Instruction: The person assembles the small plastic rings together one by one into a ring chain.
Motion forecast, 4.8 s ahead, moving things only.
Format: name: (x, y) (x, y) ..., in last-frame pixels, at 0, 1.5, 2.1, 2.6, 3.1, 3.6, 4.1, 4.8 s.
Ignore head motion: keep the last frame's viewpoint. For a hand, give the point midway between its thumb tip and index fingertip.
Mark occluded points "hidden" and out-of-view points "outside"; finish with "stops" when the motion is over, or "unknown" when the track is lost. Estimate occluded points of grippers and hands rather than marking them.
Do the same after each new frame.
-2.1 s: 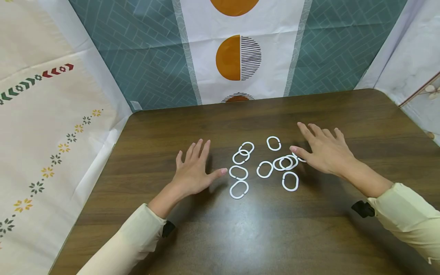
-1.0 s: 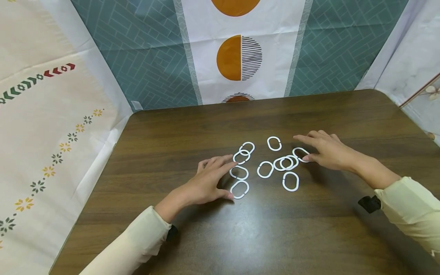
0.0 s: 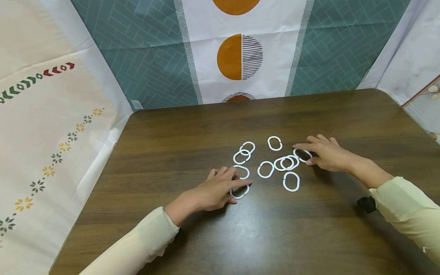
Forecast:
white plastic ring: (239, 189) (234, 189) (235, 185) (236, 178) (240, 172) (244, 169) (245, 169) (257, 179)
white plastic ring: (302, 155) (308, 157) (296, 150) (284, 151) (272, 154) (260, 161) (258, 162) (255, 160)
left hand: (243, 192) (238, 191) (238, 185) (241, 179) (245, 172) (247, 168) stops
right hand: (298, 155) (303, 159) (291, 152) (279, 152) (267, 155) (255, 161) stops

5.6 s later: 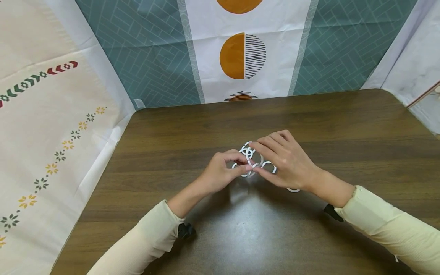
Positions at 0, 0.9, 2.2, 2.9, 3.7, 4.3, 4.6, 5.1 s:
white plastic ring: (252, 170) (241, 159) (239, 161) (240, 161) (240, 162) (243, 165) (243, 165) (247, 167)
white plastic ring: (254, 157) (242, 148) (240, 147) (241, 148) (242, 149) (245, 151) (245, 151) (247, 154)
white plastic ring: (277, 143) (277, 143) (277, 144) (278, 143) (269, 133) (259, 129) (252, 133) (241, 144)
left hand: (250, 168) (233, 152) (232, 152) (232, 152) (232, 153) (235, 154) (237, 155) (239, 156)
right hand: (250, 157) (273, 149) (272, 145) (273, 144) (264, 134) (255, 131) (249, 135) (237, 147)

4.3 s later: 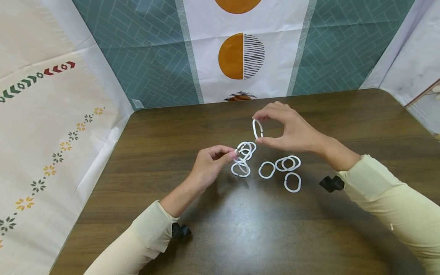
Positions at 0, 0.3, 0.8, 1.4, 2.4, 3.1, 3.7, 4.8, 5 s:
white plastic ring: (242, 166) (242, 166) (246, 167) (246, 170) (253, 172) (244, 170) (239, 170) (241, 172) (242, 172)
white plastic ring: (244, 151) (244, 151) (247, 155) (246, 156) hidden (242, 161) (239, 161) stops
white plastic ring: (258, 129) (251, 133) (240, 145) (237, 154) (242, 150) (236, 147) stops
right hand: (255, 132) (248, 136) (236, 148) (233, 156) (236, 152) (253, 140) (273, 148) (281, 166) (281, 165)

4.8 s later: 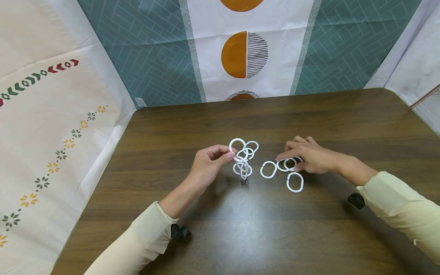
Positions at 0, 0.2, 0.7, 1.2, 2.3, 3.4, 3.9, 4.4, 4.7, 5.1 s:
white plastic ring: (238, 148) (238, 148) (238, 149) (239, 149) (242, 150) (245, 153) (244, 154) (243, 154) (243, 158) (243, 161)
white plastic ring: (287, 164) (286, 164) (285, 162) (284, 154) (267, 143) (257, 150) (253, 152) (253, 152) (251, 156) (247, 156)
right hand: (284, 166) (284, 165) (282, 164) (280, 156) (262, 146) (251, 152) (247, 154) (247, 154) (246, 160) (243, 160)

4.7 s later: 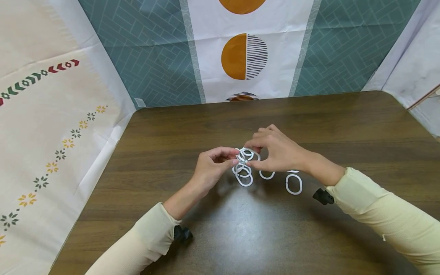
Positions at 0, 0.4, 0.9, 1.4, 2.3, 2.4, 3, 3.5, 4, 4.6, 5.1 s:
white plastic ring: (250, 156) (247, 156) (240, 154) (240, 154) (240, 154) (239, 154) (239, 154) (240, 154) stops
white plastic ring: (292, 169) (292, 169) (292, 169) (292, 169) (292, 169) (292, 169) (292, 165) (297, 163) (291, 156) (278, 150) (266, 144)
right hand: (246, 160) (243, 161) (259, 146) (275, 149) (286, 163) (288, 165) (289, 167) (291, 165) (286, 158) (273, 151) (261, 145)

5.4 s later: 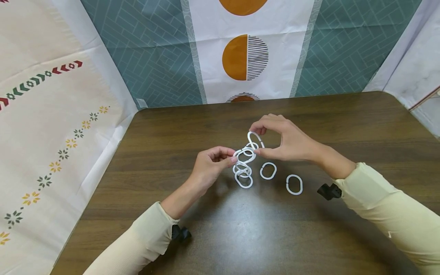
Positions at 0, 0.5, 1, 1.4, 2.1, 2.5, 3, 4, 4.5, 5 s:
white plastic ring: (244, 155) (245, 156) (245, 160) (244, 161) (242, 162) stops
white plastic ring: (256, 142) (241, 151) (238, 153) (238, 149) (237, 151) (235, 150) (234, 150) (236, 151) stops
white plastic ring: (294, 184) (294, 184) (294, 184) (294, 184) (294, 184) (294, 184) (294, 184) (294, 183) (294, 185) (281, 170)
right hand: (251, 143) (237, 153) (234, 155) (234, 151) (233, 154) (253, 147) (273, 160) (289, 187) (288, 186) (276, 172)

